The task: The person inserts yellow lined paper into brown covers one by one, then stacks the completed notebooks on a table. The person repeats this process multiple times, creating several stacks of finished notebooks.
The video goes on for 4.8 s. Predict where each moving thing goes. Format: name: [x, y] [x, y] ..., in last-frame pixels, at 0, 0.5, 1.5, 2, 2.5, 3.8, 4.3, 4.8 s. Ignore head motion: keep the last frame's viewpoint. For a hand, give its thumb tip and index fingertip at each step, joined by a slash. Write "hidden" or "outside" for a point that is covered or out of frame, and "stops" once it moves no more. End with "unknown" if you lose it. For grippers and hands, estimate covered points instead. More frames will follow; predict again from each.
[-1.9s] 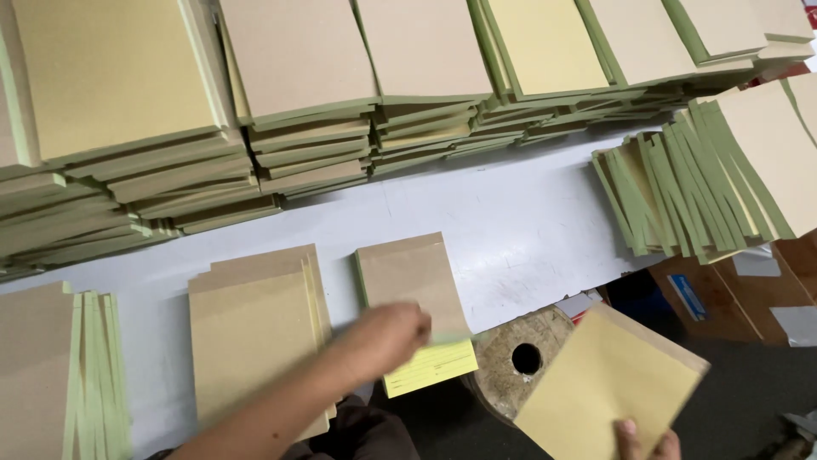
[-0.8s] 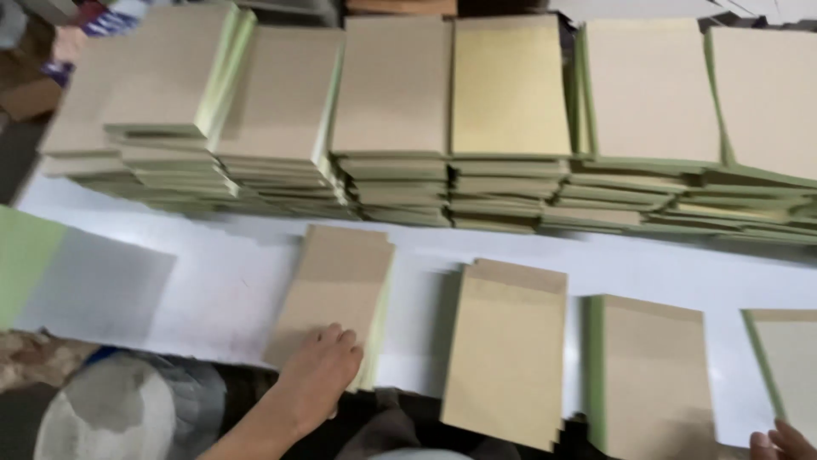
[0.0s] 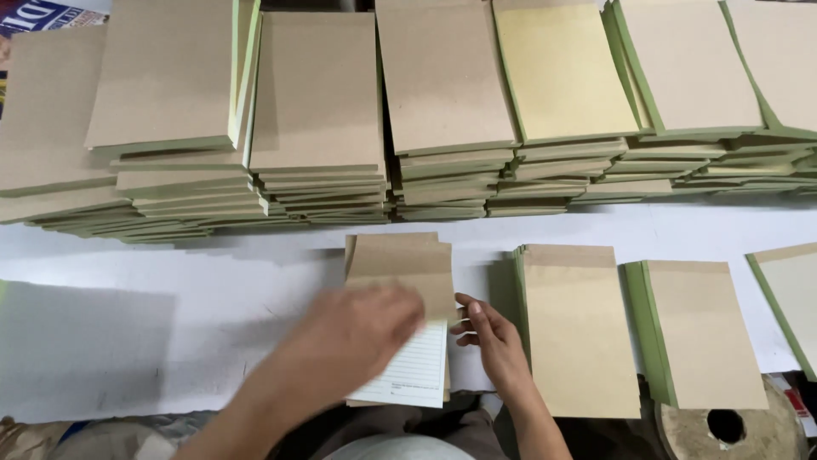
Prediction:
pale yellow-covered notepad: [792, 307] [792, 307] hidden hidden hidden [740, 365] stops
brown notepad with white pages: [400, 319] [391, 312] [710, 341] stops
brown notepad with yellow pages: hidden hidden [426, 334] [450, 340] [426, 356] [449, 333] [714, 375] [709, 389]
left hand: [416, 333]/[409, 323] [391, 418]/[401, 379] [410, 318]/[391, 310] [439, 276]/[424, 265] [414, 311]/[406, 304] [415, 424]/[403, 342] [423, 306]/[418, 300] [425, 305]/[414, 297]
right hand: [473, 309]/[459, 302] [431, 335]/[449, 292] unknown

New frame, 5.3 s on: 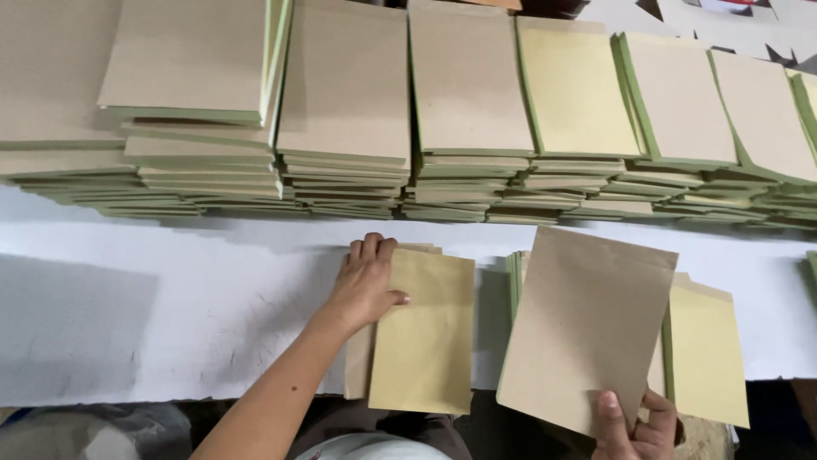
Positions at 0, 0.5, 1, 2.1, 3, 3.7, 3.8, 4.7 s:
brown notepad with yellow pages: [588, 332] [480, 316] [273, 299] [273, 299] [259, 316] hidden hidden hidden
yellow-covered notepad with green pages: [424, 332] [276, 327] [33, 381] [92, 327] [92, 327] [120, 328] [120, 324] [157, 362]
brown notepad with white pages: hidden [370, 329] [370, 329] [394, 326] [414, 317] [304, 309] [306, 301] [284, 300]
left hand: [407, 301]/[391, 244] [226, 304]/[204, 270] outside [304, 341]/[308, 326] [299, 397]/[296, 356] [111, 352]/[84, 313] [119, 356]/[86, 314] [148, 337]/[103, 289]
right hand: [612, 394]/[635, 391] [515, 361]/[531, 349] [374, 374]/[385, 332] [460, 296]/[456, 274] [428, 275]/[452, 245] [303, 261]/[325, 227] [297, 271]/[309, 228] [431, 283]/[458, 262]

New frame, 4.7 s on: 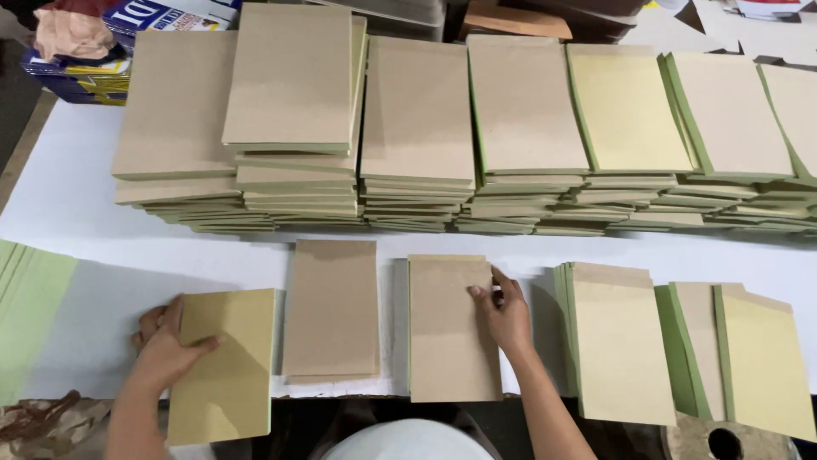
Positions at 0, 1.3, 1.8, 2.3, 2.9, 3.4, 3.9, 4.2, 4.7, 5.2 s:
yellow-covered notepad with green pages: [223, 364] [320, 305] [329, 311] [323, 301] stops
brown notepad with white and green pages: [453, 330] [435, 312] [439, 331] [443, 334] [452, 320] [461, 316] [457, 309] [426, 326] [591, 355] [651, 369]
yellow-covered notepad with yellow pages: hidden hidden hidden hidden hidden hidden hidden hidden [427, 331] [442, 320]
left hand: [216, 341]/[178, 298] [288, 339]/[263, 324] [361, 299]/[355, 259] [461, 423]/[460, 389] [465, 373]/[451, 365] [480, 334]/[447, 321] [471, 260]/[446, 258] [402, 285]/[389, 250] [440, 387]/[433, 371] [465, 255]/[453, 252]
right hand: [473, 290]/[497, 270] [489, 318]/[487, 288] [456, 347]/[502, 322] [641, 403]/[675, 392] [729, 259]/[723, 248] [658, 379]/[642, 362] [560, 358]/[546, 347] [466, 337]/[465, 335] [621, 387]/[646, 384] [676, 403]/[697, 398]

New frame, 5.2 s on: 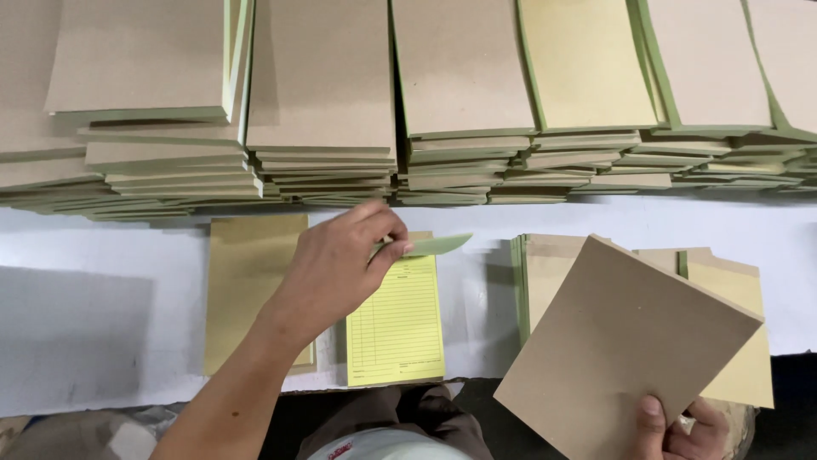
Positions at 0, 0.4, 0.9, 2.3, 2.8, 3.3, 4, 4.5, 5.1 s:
brown notepad with white and green pages: [628, 358] [639, 366] [407, 317] hidden hidden hidden [604, 316] stops
yellow-covered notepad with yellow pages: [393, 313] [397, 315] [362, 343] hidden hidden hidden hidden [613, 401] [613, 401]
brown notepad with yellow pages: hidden hidden hidden [408, 303] [465, 344] [578, 319] [541, 349] stops
tan-yellow notepad with white and green pages: hidden hidden hidden hidden [429, 271] [429, 271] [421, 309] [413, 312] [393, 314]
left hand: [407, 245]/[395, 240] [407, 276]/[393, 271] [342, 224]/[362, 232] [399, 252]/[398, 230] [452, 329]/[443, 301] [565, 249]/[551, 235] [428, 360]/[420, 355] [427, 239]/[410, 235] [410, 253]/[401, 240]
right hand: [652, 394]/[676, 385] [663, 405]/[697, 410] [453, 325]/[469, 305] unknown

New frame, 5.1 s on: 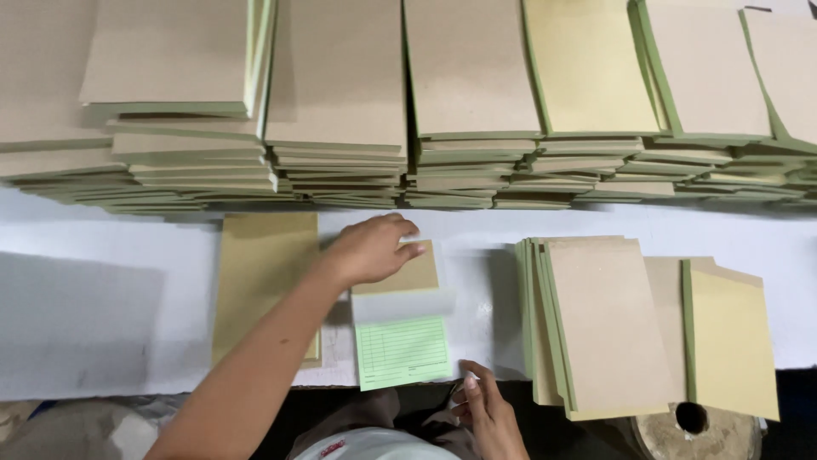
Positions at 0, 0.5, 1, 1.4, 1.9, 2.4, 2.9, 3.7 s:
yellow-covered notepad with green pages: [264, 284] [250, 295] [271, 294] [284, 330] [330, 340] [426, 348] [369, 373] [362, 344]
tan-yellow notepad with white and green pages: [400, 316] [413, 333] [410, 319] [410, 319] [410, 319] [434, 285] hidden hidden
left hand: [418, 257]/[410, 245] [301, 239]/[309, 212] [271, 230]/[249, 210] [278, 268]/[256, 243] [309, 282]/[297, 263] [409, 312]/[401, 272] [326, 370]/[305, 312] [330, 360]/[305, 310]
right hand: [471, 376]/[465, 368] [425, 394]/[440, 374] [313, 367]/[330, 340] [312, 375]/[343, 349] [378, 382]/[396, 343] [447, 386]/[448, 381] [410, 379]/[427, 338] [406, 371]/[431, 326]

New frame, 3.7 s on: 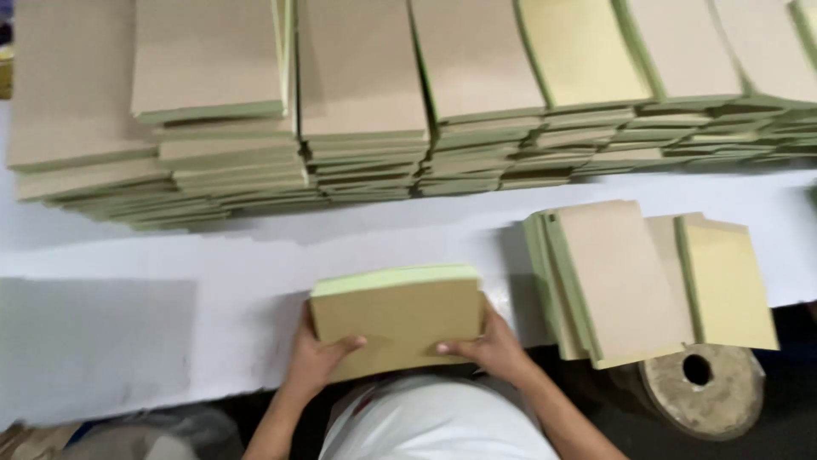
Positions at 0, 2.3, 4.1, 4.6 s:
yellow-covered notepad with green pages: [397, 326] [373, 305] [353, 319] [371, 314]
brown notepad with white and green pages: [618, 281] [516, 378] hidden [140, 353]
left hand: [365, 349]/[331, 307] [492, 404]/[417, 331] unknown

